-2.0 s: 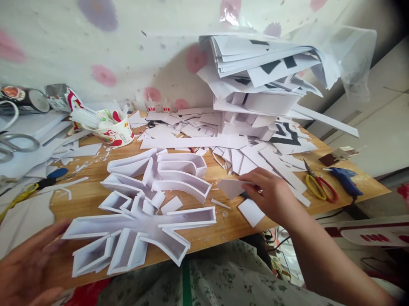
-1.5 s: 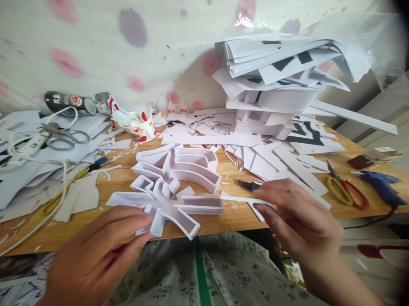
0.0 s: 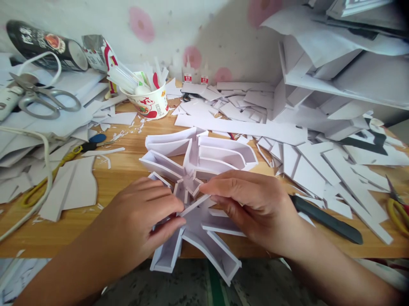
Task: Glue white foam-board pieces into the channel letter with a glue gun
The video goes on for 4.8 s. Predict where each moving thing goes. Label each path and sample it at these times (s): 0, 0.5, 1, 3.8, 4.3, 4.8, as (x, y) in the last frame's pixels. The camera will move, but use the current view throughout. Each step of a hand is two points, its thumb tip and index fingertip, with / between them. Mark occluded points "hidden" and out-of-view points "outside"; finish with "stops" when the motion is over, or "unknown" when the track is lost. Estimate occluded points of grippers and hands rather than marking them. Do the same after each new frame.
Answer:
trapezoid white foam-board scrap: (195, 205) (189, 209) (212, 223) hidden hidden (169, 250)
rectangular white foam-board piece: (310, 232) (310, 232) (310, 232) (195, 205) stops
left hand: (183, 215)/(175, 223) (171, 216)/(169, 221) (188, 242)/(179, 233) unknown
right hand: (220, 195)/(199, 194) (234, 190)/(222, 171) (259, 251)/(257, 227) (213, 204)/(209, 215) (210, 210)/(209, 222) (212, 210)/(215, 222)

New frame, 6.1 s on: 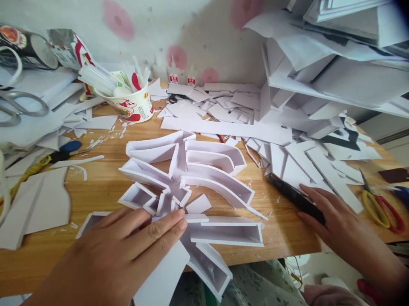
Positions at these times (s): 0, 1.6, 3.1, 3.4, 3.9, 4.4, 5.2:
trapezoid white foam-board scrap: (163, 275) (178, 280) hidden (172, 231) (112, 190) (102, 166) (87, 127)
rectangular white foam-board piece: (195, 218) (190, 217) hidden (194, 230) outside hidden (303, 249)
black utility knife: (297, 199) (234, 184) (219, 170) (296, 239) outside hidden (355, 294)
left hand: (153, 256)/(187, 226) (168, 238)/(185, 231) unknown
right hand: (302, 212)/(302, 187) (186, 203)/(196, 201) (172, 188)/(197, 198) (230, 238)/(224, 188) outside/(339, 289) unknown

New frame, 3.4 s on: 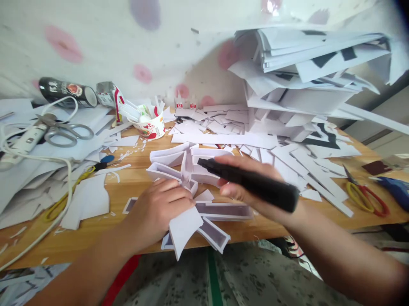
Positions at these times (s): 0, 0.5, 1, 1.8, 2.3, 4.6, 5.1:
trapezoid white foam-board scrap: (183, 229) (137, 191) (130, 172) (119, 146) stops
rectangular white foam-board piece: (202, 203) (226, 218) (255, 259) (286, 220) (287, 219) hidden (166, 206)
black utility knife: (252, 183) (277, 222) (310, 284) (318, 243) (295, 237) (268, 177) (268, 177)
blue hot glue gun: (396, 190) (396, 190) (396, 190) (396, 190) (396, 190) (388, 179) (351, 200)
left hand: (192, 205)/(194, 207) (148, 216)/(160, 200) (245, 230)/(229, 246) (278, 221)/(273, 224) (281, 220)/(273, 226) unknown
right hand: (220, 188)/(216, 164) (239, 219)/(265, 193) (281, 270)/(320, 266) (329, 270)/(325, 227) (312, 265)/(300, 226) (375, 179)/(380, 176) unknown

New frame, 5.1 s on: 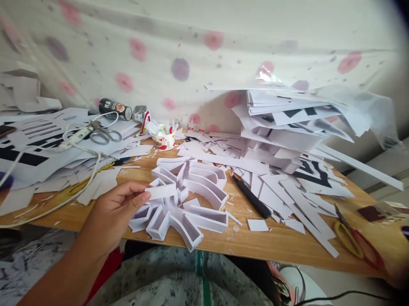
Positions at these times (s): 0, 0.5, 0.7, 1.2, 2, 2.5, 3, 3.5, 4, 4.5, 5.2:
rectangular white foam-board piece: (161, 192) (199, 203) (195, 207) (198, 206) (196, 209) (196, 213) (196, 212) (193, 216) (197, 232) (196, 238) (197, 228)
blue hot glue gun: (374, 248) (283, 278) (250, 282) (236, 285) (251, 281) (288, 285) outside outside outside outside outside
left hand: (153, 192)/(149, 191) (190, 211)/(182, 214) (188, 215)/(175, 224) (189, 215)/(176, 222) (187, 219)/(175, 226) (186, 220)/(175, 226) (186, 219)/(174, 226) (183, 222)/(173, 225) (183, 231)/(176, 235) (182, 233)/(173, 242) (181, 241)/(181, 246)

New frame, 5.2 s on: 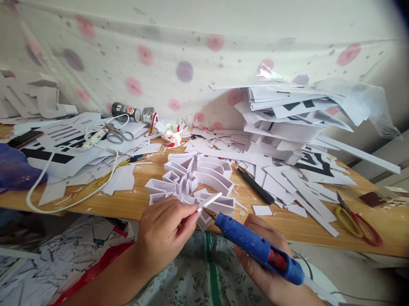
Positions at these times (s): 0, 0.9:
blue hot glue gun: (257, 247) (268, 237)
right hand: (238, 248)/(251, 260) (249, 238)/(259, 254)

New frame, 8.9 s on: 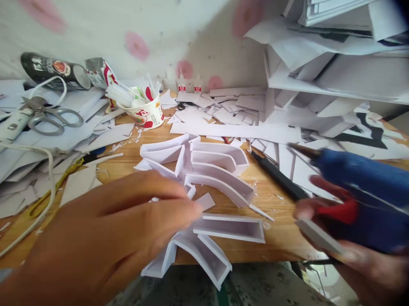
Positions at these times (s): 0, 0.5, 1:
rectangular white foam-board piece: hidden (231, 209) (198, 194)
blue hot glue gun: hidden (275, 169) (353, 176)
left hand: (175, 220)/(197, 216) (214, 196)/(226, 202) (195, 201)/(198, 204)

